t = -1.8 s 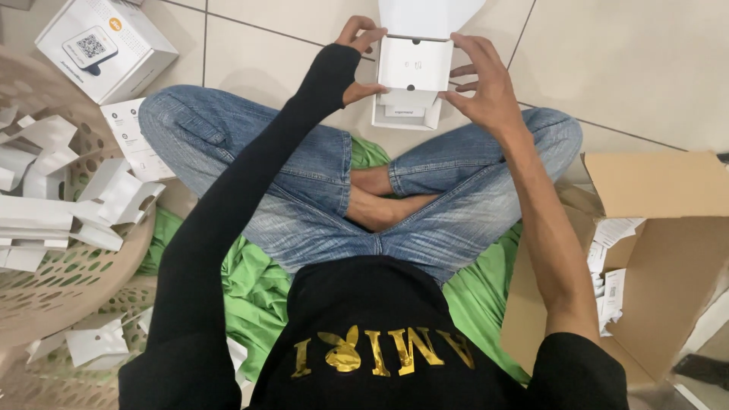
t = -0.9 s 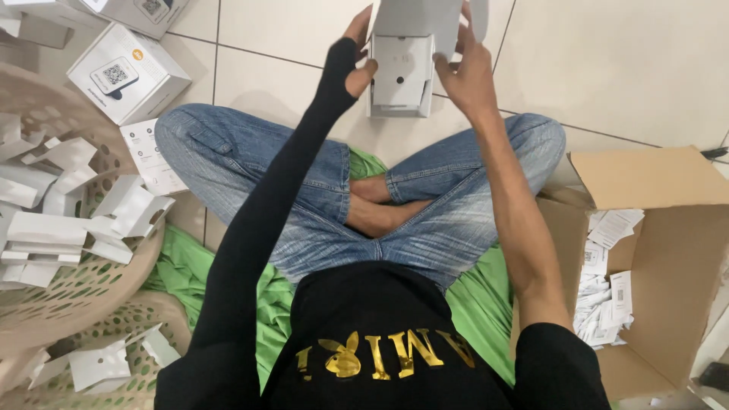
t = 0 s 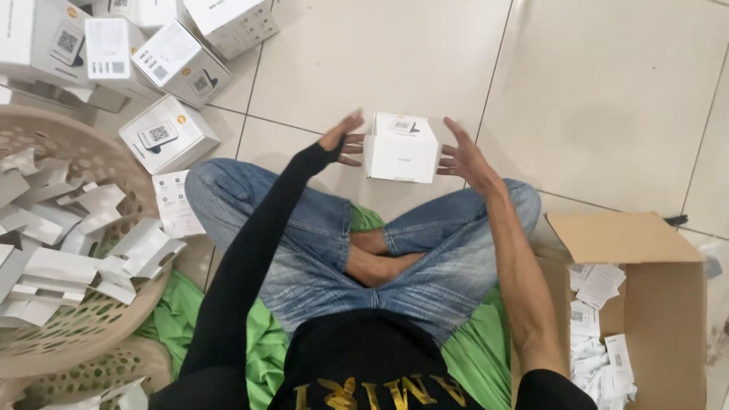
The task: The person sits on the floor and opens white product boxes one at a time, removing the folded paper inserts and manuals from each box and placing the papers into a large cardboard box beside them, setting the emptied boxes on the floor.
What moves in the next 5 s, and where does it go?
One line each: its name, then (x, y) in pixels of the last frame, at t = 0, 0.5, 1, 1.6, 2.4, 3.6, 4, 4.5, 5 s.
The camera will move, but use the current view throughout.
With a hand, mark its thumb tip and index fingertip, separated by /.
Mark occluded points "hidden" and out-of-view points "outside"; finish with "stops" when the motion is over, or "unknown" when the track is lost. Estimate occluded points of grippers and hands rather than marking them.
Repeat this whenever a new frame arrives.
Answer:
white product box: (401, 148) (409, 127) (410, 126) outside outside outside outside hidden hidden
white product box: (232, 23) (232, 23) (232, 23) (232, 23) (324, 65) (381, 130) (387, 120) (388, 118) (348, 88)
left hand: (351, 117)/(361, 114) (392, 159)/(376, 127) (388, 158)/(374, 131) (422, 78)/outside (357, 134)/(353, 80) (364, 154)/(371, 145) (363, 132)/(377, 129) (374, 67)/(371, 39) (515, 131)/(529, 84)
right hand: (457, 127)/(447, 120) (427, 157)/(438, 136) (422, 166)/(431, 136) (413, 99)/(446, 44) (369, 93)/(387, 89) (413, 128)/(415, 119) (419, 131)/(420, 118) (411, 149)/(416, 131) (562, 239)/(580, 225)

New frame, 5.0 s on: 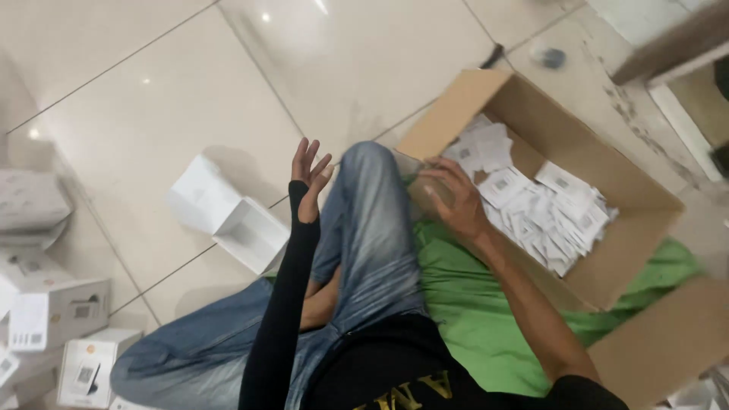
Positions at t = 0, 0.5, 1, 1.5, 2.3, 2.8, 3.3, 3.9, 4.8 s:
small stack of white paper leaflets: hidden (518, 130) (537, 155) (517, 132) (518, 135) (528, 144) (514, 146) (533, 154) (467, 154)
white QR code leaflet: hidden hidden hidden (567, 148) (544, 161) hidden hidden hidden hidden
left hand: (325, 172)/(301, 140) (500, 150)/(493, 117) (525, 156)/(521, 145) (514, 130)/(511, 123) (515, 133)/(512, 121) (530, 133)/(529, 137) (517, 138)/(513, 138) (536, 149)/(535, 143) (463, 158)/(461, 144)
right hand: (429, 191)/(424, 173) (523, 150)/(551, 123) (554, 146)/(567, 127) (578, 150)/(580, 143) (535, 166)/(541, 159) (594, 136)/(582, 134) (579, 152)/(582, 138) (559, 146)/(551, 142) (516, 193)/(517, 188)

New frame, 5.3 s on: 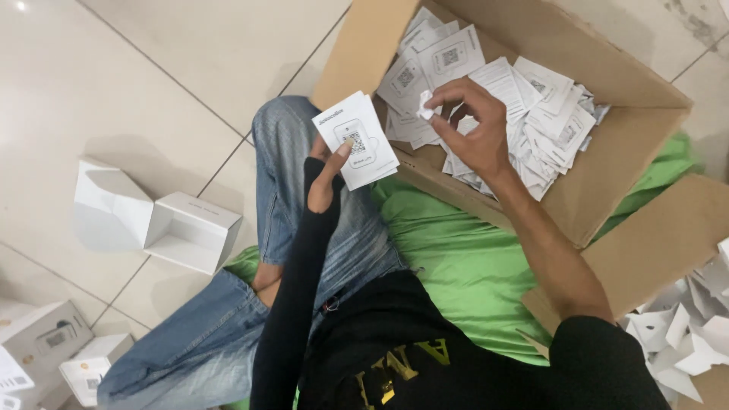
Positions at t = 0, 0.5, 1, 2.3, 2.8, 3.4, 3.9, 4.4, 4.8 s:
folded white cardboard tray insert: hidden outside outside (182, 374) (178, 277) (182, 266) (218, 265) stops
small stack of white paper leaflets: (355, 140) (244, 221) (209, 245) outside hidden hidden hidden hidden hidden
left hand: (345, 148)/(345, 124) (241, 223)/(229, 211) (202, 257)/(200, 248) outside (123, 344)/(106, 346) (147, 312)/(137, 309) outside outside outside
right hand: (433, 119)/(432, 105) (242, 242)/(230, 193) (200, 293)/(167, 289) outside (124, 319)/(108, 317) (134, 303)/(128, 311) outside outside outside

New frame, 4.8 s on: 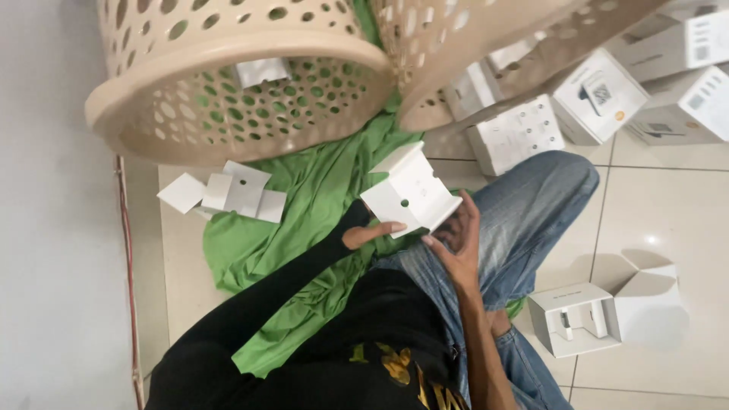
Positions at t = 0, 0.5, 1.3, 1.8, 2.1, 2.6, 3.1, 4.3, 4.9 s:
white product box: (575, 319) (575, 319) (575, 319) (575, 319) (575, 319) (575, 319) (575, 319) (652, 399) outside
white cardboard insert with hole: (411, 191) (562, 333) (641, 393) (634, 370) (631, 360) (651, 373) (653, 372) hidden hidden
left hand: (396, 228)/(404, 218) (531, 354)/(540, 344) (610, 376)/(672, 364) (610, 361)/(656, 347) (606, 351)/(650, 336) (631, 360)/(686, 352) (632, 360)/(679, 351) (642, 379)/(666, 349) (595, 354)/(618, 321)
right hand: (428, 240)/(460, 197) (572, 397)/(633, 390) outside (639, 409)/(693, 403) (633, 397)/(684, 391) (648, 408)/(701, 403) (651, 408)/(700, 401) (647, 401)/(687, 399) outside

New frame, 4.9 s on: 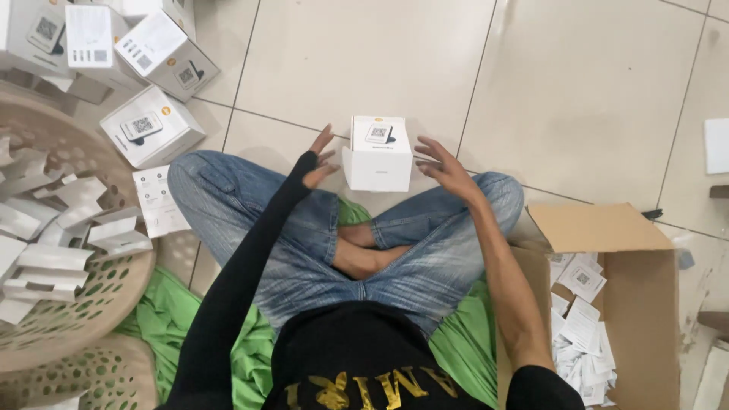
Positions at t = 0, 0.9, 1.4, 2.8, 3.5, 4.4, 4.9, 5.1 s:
white product box: (167, 57) (167, 57) (167, 57) (400, 152) (408, 134) (388, 102) stops
small stack of white paper leaflets: hidden hidden hidden hidden hidden (633, 281) (641, 294) (658, 312)
left hand: (335, 160)/(326, 122) (436, 144)/(446, 88) (265, 103)/(224, 45) (373, 133)/(365, 120) (388, 151)/(375, 128) (618, 270)/(656, 267) (557, 266)/(618, 249) (539, 252)/(577, 248)
right hand: (420, 173)/(421, 130) (430, 149)/(450, 106) (335, 144)/(331, 113) (409, 180)/(415, 180) (399, 125)/(402, 90) (628, 315)/(646, 309) (616, 305)/(634, 298) (640, 314)/(642, 310)

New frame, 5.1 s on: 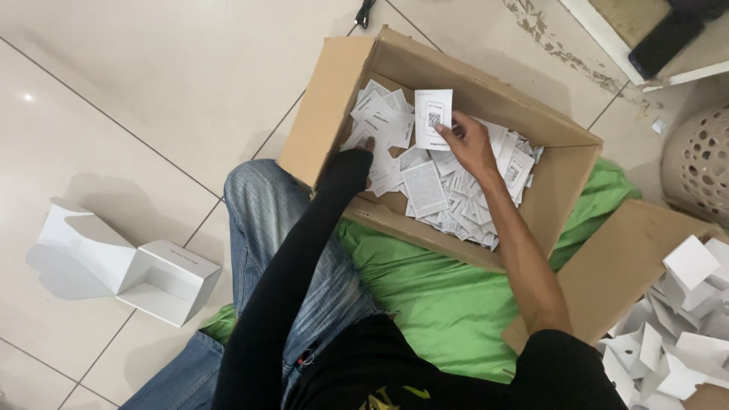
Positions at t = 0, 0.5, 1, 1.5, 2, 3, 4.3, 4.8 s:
small stack of white paper leaflets: (433, 120) (378, 121) (383, 136) (277, 99) (322, 121) (335, 127) (211, 322) (191, 292)
left hand: (364, 176)/(370, 139) (363, 169)/(359, 151) (374, 136)/(363, 135) (288, 123)/(282, 99) (323, 134)/(320, 120) (333, 138)/(333, 125) (200, 331)/(190, 324) outside
right hand: (436, 129)/(439, 118) (381, 128)/(386, 107) (408, 120)/(412, 110) (368, 159)/(363, 145) (419, 161)/(406, 142) (436, 162)/(435, 152) (195, 333)/(179, 316) outside

